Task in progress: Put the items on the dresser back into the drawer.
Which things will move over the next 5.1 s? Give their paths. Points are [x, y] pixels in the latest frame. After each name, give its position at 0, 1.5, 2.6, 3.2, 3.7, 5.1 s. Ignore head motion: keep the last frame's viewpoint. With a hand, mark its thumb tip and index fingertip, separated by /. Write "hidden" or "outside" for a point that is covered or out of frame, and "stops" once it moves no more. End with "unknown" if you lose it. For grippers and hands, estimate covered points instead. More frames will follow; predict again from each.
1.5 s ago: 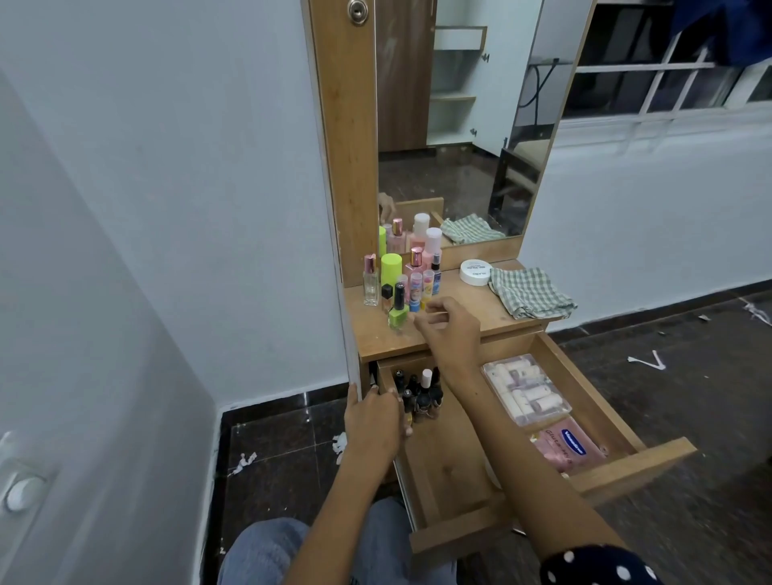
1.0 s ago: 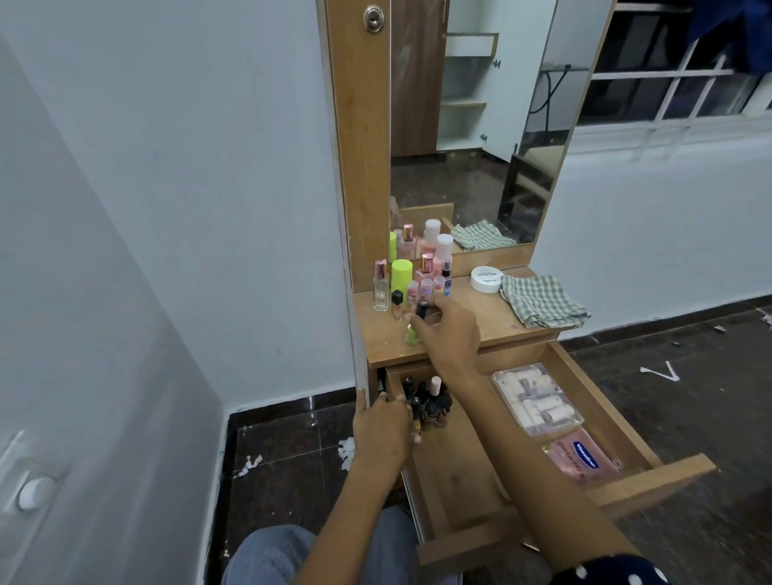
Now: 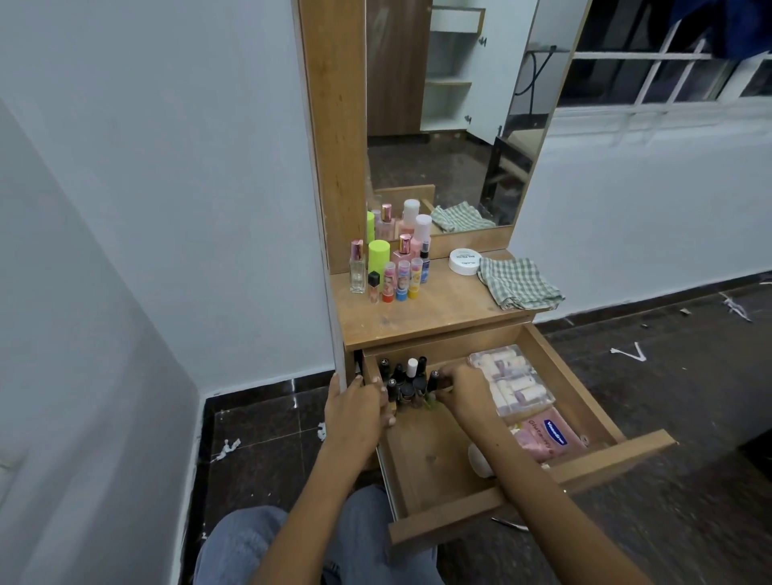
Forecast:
peach nail polish with black cap: [374, 287] hidden [400, 413] stops
pink lip balm with red base: [388, 282] [388, 282] [388, 282] [388, 282] [389, 279] [410, 418]
right hand: [436, 397]/[432, 391] [380, 305]/[371, 287] [410, 420]/[406, 402] [421, 402]/[416, 390] [390, 298]/[393, 268] [423, 407]/[413, 389]

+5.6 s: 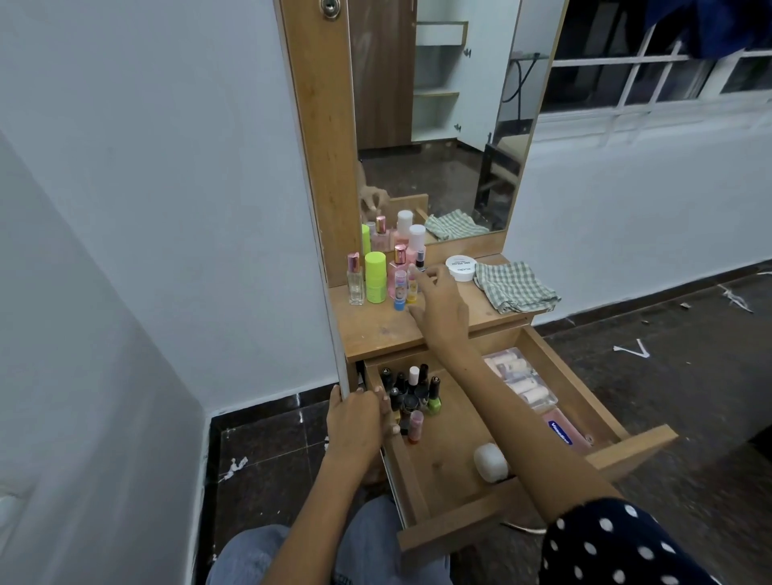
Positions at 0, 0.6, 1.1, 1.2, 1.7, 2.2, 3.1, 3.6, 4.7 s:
lilac lip balm with blue base: [399, 291] [407, 352] [429, 422] stops
lip balm with yellow base: [413, 287] [413, 287] [413, 287] [413, 287] [413, 287] [413, 287] [447, 391] [445, 411] [443, 416]
right hand: [411, 311]/[411, 274] [412, 351]/[417, 334] [430, 423]/[426, 411] [428, 421]/[424, 411] [429, 421]/[425, 412] [436, 356]/[432, 341] [449, 395]/[454, 384] [441, 421]/[443, 411] [428, 302]/[435, 289]

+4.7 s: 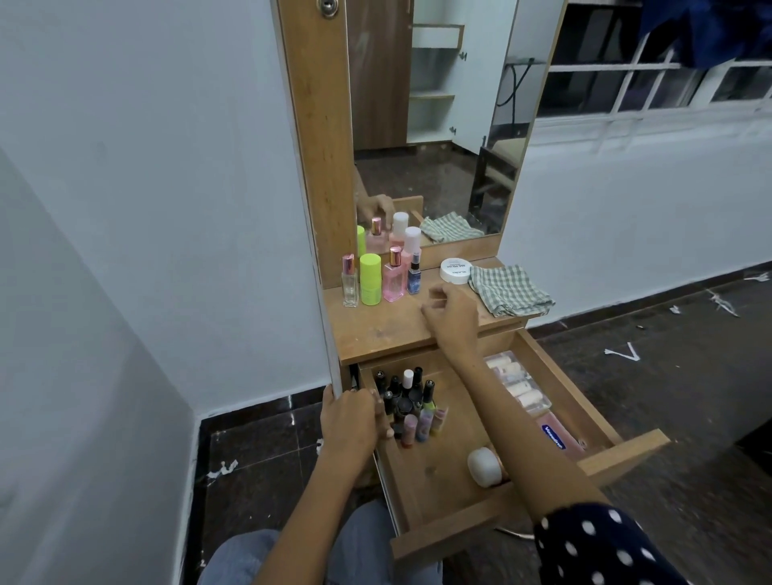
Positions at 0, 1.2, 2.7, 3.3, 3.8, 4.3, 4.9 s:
small blue spray bottle: [414, 276] [461, 398] hidden [455, 408] stops
clear perfume bottle with rose cap: [350, 281] [350, 281] [350, 281] [350, 281] [398, 368] [435, 438] [409, 447]
left hand: [389, 417]/[375, 405] [392, 419]/[382, 398] [364, 335]/[363, 333] [358, 288]/[341, 276] [412, 378]/[394, 365] [394, 435]/[387, 408] [376, 446]/[372, 418]
right hand: [423, 305]/[430, 292] [457, 415]/[467, 407] [408, 352]/[407, 343] [419, 353]/[417, 348] [410, 387]/[415, 347] [438, 445]/[437, 429] [409, 455]/[406, 437]

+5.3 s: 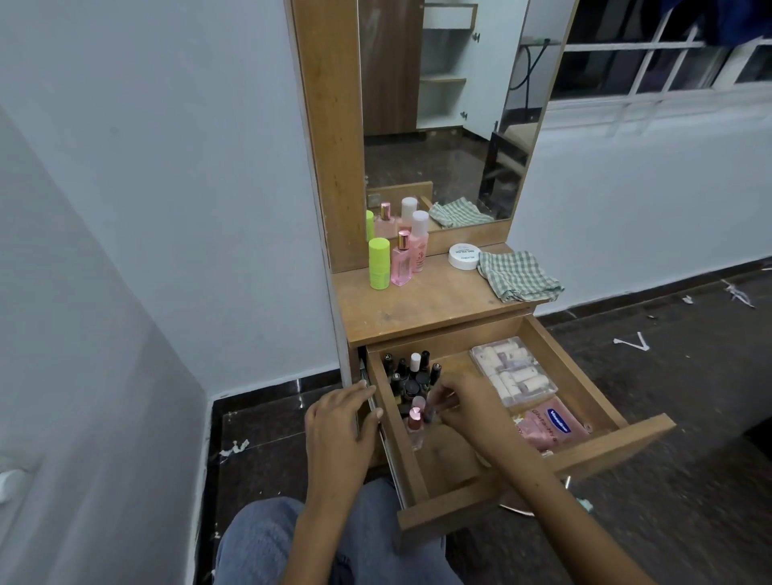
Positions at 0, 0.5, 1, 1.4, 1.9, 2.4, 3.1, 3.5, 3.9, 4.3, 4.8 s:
lime green cylindrical bottle: [379, 263] [379, 263] [383, 268] [423, 348] [450, 416] [435, 423] stops
pink perfume bottle with metallic cap: [401, 261] [401, 261] [401, 261] [401, 261] [401, 261] [401, 261] [401, 261] [401, 259] [436, 308] [474, 396] [461, 411]
left hand: [379, 408]/[375, 386] [391, 277]/[380, 241] [382, 271]/[382, 254] [429, 352]/[424, 332] [424, 426]/[425, 409] [430, 415]/[426, 399] [403, 352]/[392, 317] stops
right hand: [445, 416]/[431, 409] [431, 355]/[429, 347] [434, 346]/[436, 343] [418, 363]/[419, 330] [446, 429]/[452, 402] [438, 420]/[442, 396] [397, 275]/[414, 251] [394, 263]/[414, 257] [429, 310]/[443, 302] [469, 393]/[485, 393] [450, 420]/[467, 408]

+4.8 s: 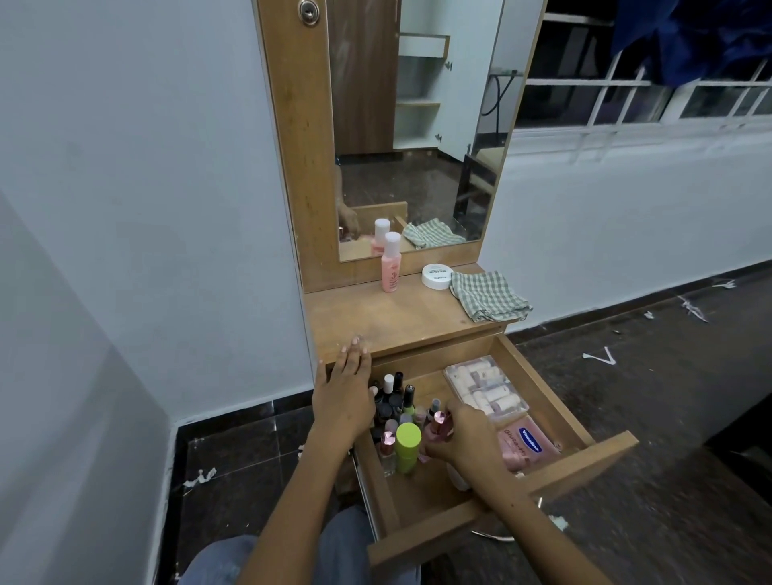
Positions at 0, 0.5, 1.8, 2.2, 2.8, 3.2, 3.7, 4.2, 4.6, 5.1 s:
pink bottle with white cap: [391, 263] [391, 263] [395, 309] [420, 392] [443, 478] [432, 487] [429, 490] [425, 477] [445, 457] [465, 411]
left hand: [372, 379]/[364, 338] [373, 380]/[364, 339] [388, 370]/[362, 331] [405, 406]/[399, 382] [376, 442]/[370, 398] [373, 454]/[367, 406] [371, 457]/[363, 410] [370, 457]/[360, 410] [370, 456]/[359, 426] [369, 455]/[358, 428]
right hand: [423, 444]/[440, 430] [449, 439]/[447, 405] [407, 298]/[421, 292] [437, 375]/[445, 381] [470, 462]/[473, 447] [458, 460]/[456, 450] [462, 483]/[454, 461] [466, 474]/[468, 450] [487, 444]/[485, 418] [469, 373]/[467, 367]

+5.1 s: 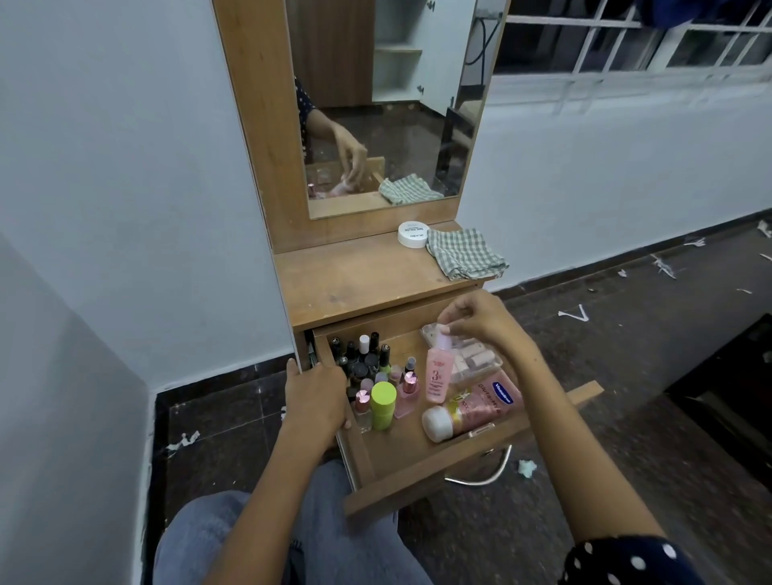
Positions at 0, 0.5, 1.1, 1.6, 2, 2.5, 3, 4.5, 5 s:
pink bottle with white cap: [439, 367] [423, 379] stops
round white cream jar: [414, 234] [414, 234] [414, 234] [414, 234] [414, 234] [414, 234] [414, 234] [461, 339] [453, 343]
left hand: [344, 412]/[333, 387] [343, 410]/[334, 388] [344, 409]/[335, 385] [345, 410]/[334, 386] [344, 397]/[335, 381] [369, 329]/[355, 292] stops
right hand: [443, 331]/[441, 325] [416, 344]/[413, 342] [421, 347]/[419, 345] [427, 352]/[410, 345] [426, 378]/[428, 373] [423, 315]/[424, 315] [388, 254]/[402, 241] [453, 354]/[469, 342] [450, 358]/[455, 346]

